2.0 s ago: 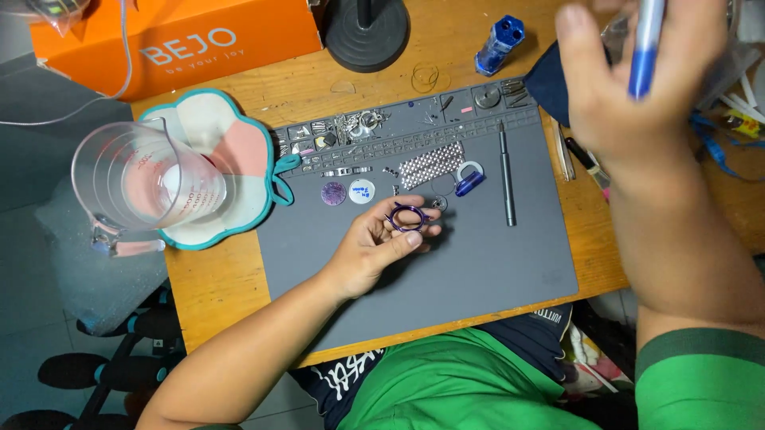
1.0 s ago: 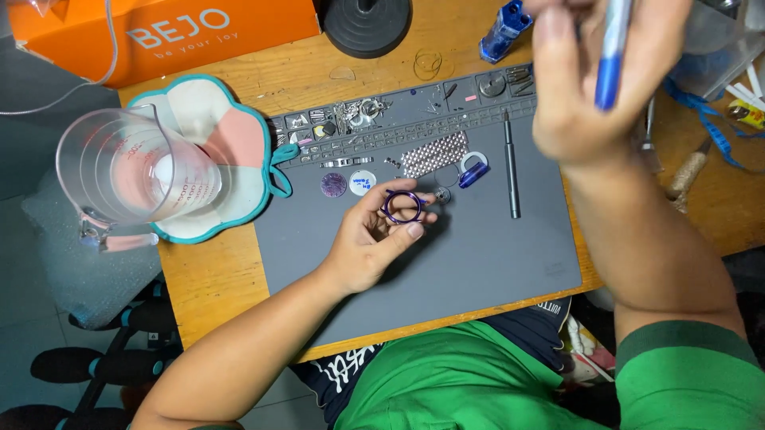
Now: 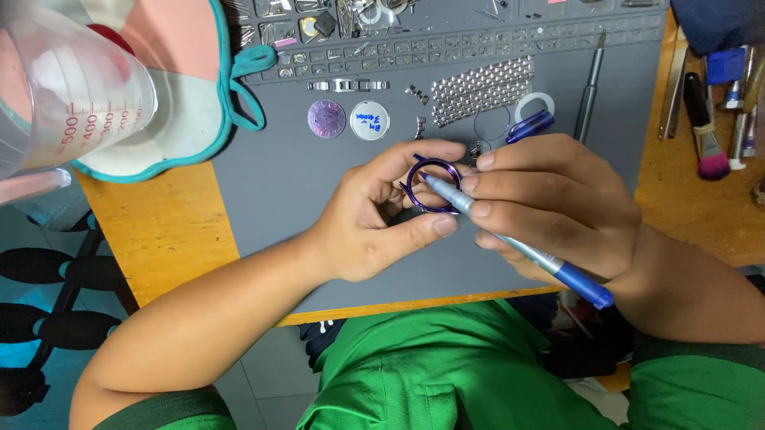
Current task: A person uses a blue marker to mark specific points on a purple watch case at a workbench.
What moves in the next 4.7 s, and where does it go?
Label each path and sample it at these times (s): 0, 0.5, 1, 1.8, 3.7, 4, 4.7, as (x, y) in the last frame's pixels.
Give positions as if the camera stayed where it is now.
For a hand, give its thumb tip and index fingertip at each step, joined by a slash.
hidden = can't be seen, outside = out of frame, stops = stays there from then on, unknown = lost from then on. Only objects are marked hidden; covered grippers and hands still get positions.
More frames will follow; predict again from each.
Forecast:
purple watch case: (434, 185) (436, 182) (435, 187) (441, 193) (454, 234) (452, 228) (443, 215)
blue and silver marker: (516, 240) (515, 237) (542, 248) (580, 182) hidden hidden hidden
left hand: (450, 224)/(458, 152) (456, 219)/(451, 147) (456, 223)/(451, 153) (451, 231)/(469, 169) (460, 270)/(483, 227) (458, 265)/(480, 223) (448, 255)/(473, 194)
right hand: (480, 229)/(482, 208) (486, 225)/(481, 202) (499, 234)/(500, 205) (524, 194)/(534, 185) outside unknown

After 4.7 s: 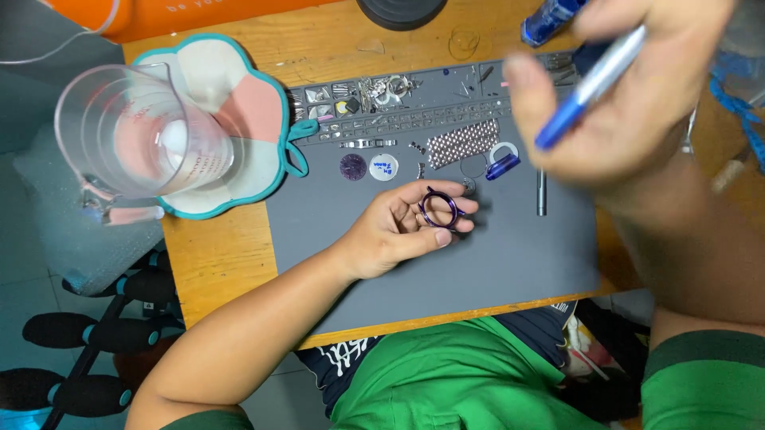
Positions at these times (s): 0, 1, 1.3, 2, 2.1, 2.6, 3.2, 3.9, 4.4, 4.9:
blue and silver marker: hidden (509, 166) (523, 159) (535, 202) (538, 204) (524, 209) (521, 218) (523, 214) stops
left hand: (445, 240)/(459, 194) (453, 234)/(441, 171) (449, 233)/(434, 175) (453, 232)/(433, 172) (452, 232)/(432, 173) (451, 232)/(433, 174) (452, 235)/(433, 176) (455, 230)/(438, 178) (454, 227)/(441, 180) (454, 222)/(442, 181)

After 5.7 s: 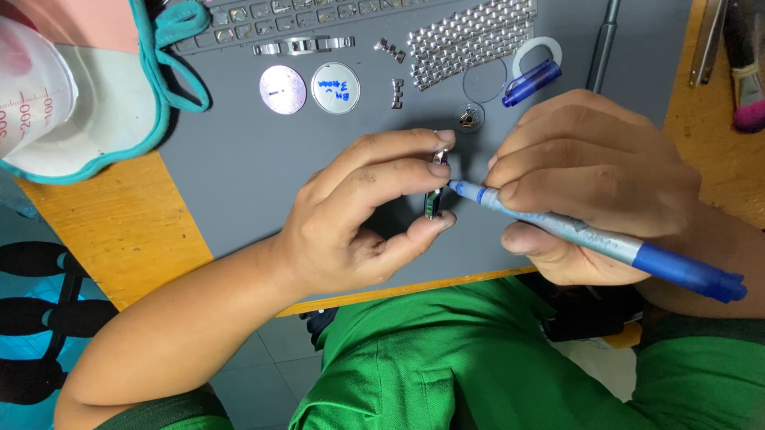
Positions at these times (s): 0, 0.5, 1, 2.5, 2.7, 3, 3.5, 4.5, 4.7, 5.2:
purple watch case: (436, 191) (435, 192) (435, 193) (441, 186) (443, 182) (451, 204) (423, 210) (402, 168) (403, 176) (409, 187)
blue and silver marker: (592, 238) (595, 240) (596, 239) (609, 207) (623, 195) (678, 156) (591, 292) (501, 243) (497, 236) (499, 246)
left hand: (449, 219)/(440, 175) (446, 217)/(439, 175) (446, 216)/(441, 179) (450, 224)/(435, 165) (445, 234)/(427, 154) (428, 260)/(457, 165) (386, 196)/(464, 202) (354, 116)/(436, 126) (355, 119)/(433, 147) (360, 123)/(439, 162)
right hand: (505, 239)/(509, 196) (506, 238)/(509, 198) (505, 243)/(506, 198) (542, 225)/(522, 194) (589, 215)/(597, 169) (738, 204)/(675, 149) (527, 291)/(534, 260) (447, 232)/(449, 207) (442, 226)/(448, 205) (441, 233)/(448, 215)

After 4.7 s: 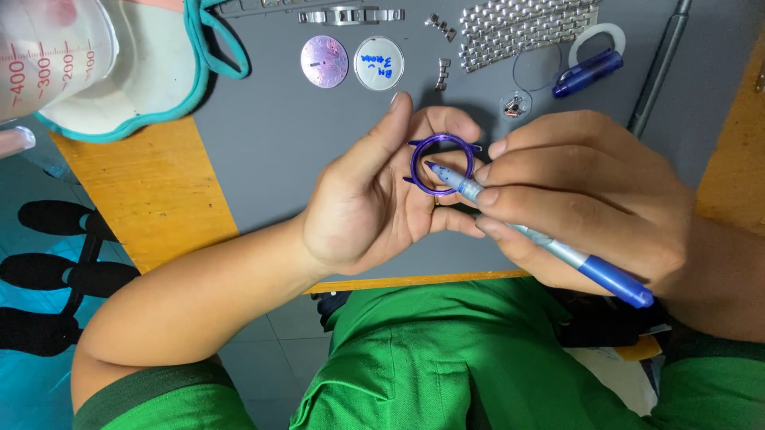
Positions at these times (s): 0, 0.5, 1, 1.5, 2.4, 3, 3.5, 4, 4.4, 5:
purple watch case: (442, 165) (448, 176) (445, 182) (446, 181) (447, 175) (448, 171) (448, 166) (451, 168) (449, 156) (454, 161)
blue and silver marker: (539, 234) (540, 245) (538, 246) (536, 241) (540, 238) (540, 234) (540, 231) (544, 230) (558, 234) (544, 228)
left hand: (399, 102)/(478, 137) (404, 106)/(482, 153) (408, 108)/(483, 166) (408, 108)/(486, 161) (404, 109)/(484, 150) (403, 109)/(484, 146) (398, 111)/(496, 124) (419, 129)/(505, 118) (414, 126)/(498, 112) (418, 129)/(496, 112)
right hand: (481, 220)/(490, 198) (479, 226)/(488, 208) (470, 230)/(483, 211) (468, 225)/(485, 205) (481, 222)/(491, 197) (482, 219)/(490, 194) (485, 217)/(491, 191) (492, 209)/(497, 187) (501, 223)/(509, 193) (493, 211)/(496, 190)

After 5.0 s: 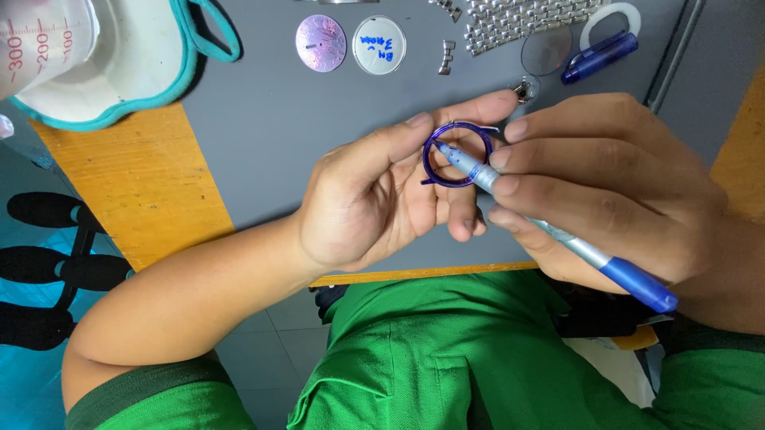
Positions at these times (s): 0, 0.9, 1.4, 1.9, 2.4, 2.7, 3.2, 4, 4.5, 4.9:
purple watch case: (458, 154) (456, 153) (454, 149) (453, 147) (456, 139) (467, 151) (480, 186) (472, 173) (478, 170) (475, 167)
blue and silver marker: (555, 227) (547, 231) (562, 221) (562, 224) (599, 143) (548, 142) (559, 189) (557, 170) (562, 159) (559, 142)
left hand: (421, 120)/(503, 102) (419, 119)/(505, 103) (415, 116)/(501, 95) (413, 116)/(497, 95) (421, 123)/(495, 89) (435, 140)/(502, 107) (448, 158)/(507, 97) (433, 138)/(515, 104) (432, 148)/(503, 98) (434, 149)/(498, 94)
right hand: (500, 208)/(504, 186) (500, 212)/(504, 187) (506, 199)/(515, 173) (504, 201)/(516, 177) (502, 185)/(537, 152) (458, 202)/(502, 143) (456, 231)/(502, 171) (444, 231)/(506, 163) (443, 201)/(478, 165) (450, 198)/(511, 135)

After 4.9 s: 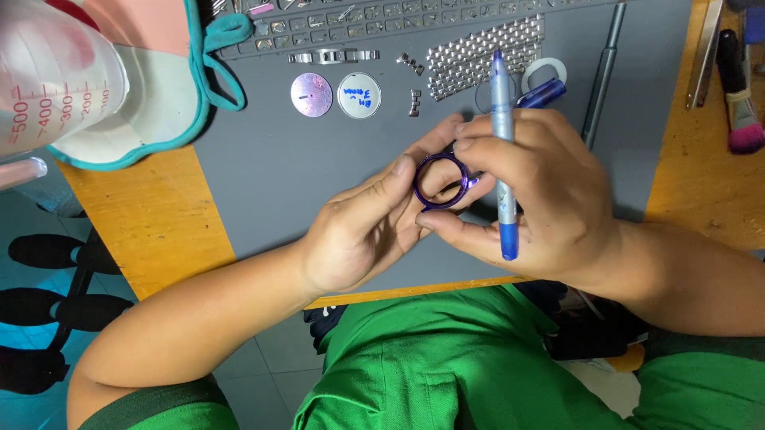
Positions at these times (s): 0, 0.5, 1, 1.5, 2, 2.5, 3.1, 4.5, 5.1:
purple watch case: (441, 180) (442, 178) (448, 182) (459, 176) (455, 175) (430, 156) (438, 171) stops
blue and silver marker: (503, 156) (504, 155) (512, 145) (536, 144) (527, 149) (566, 142) (582, 200) (580, 213) (586, 219)
left hand: (406, 166)/(458, 123) (409, 172)/(450, 120) (439, 219)/(448, 121) (439, 205)/(448, 140) (440, 204)/(444, 137) (412, 179)/(412, 126) (419, 189)/(423, 143) (418, 186)/(427, 138) (421, 191)/(430, 142)
right hand: (424, 207)/(463, 152) (416, 211)/(465, 151) (438, 205)/(474, 151) (462, 183)/(497, 157) (464, 173)/(486, 159) (470, 232)/(533, 153) (524, 200)/(511, 160) (512, 209)/(503, 175) (515, 216)/(504, 178)

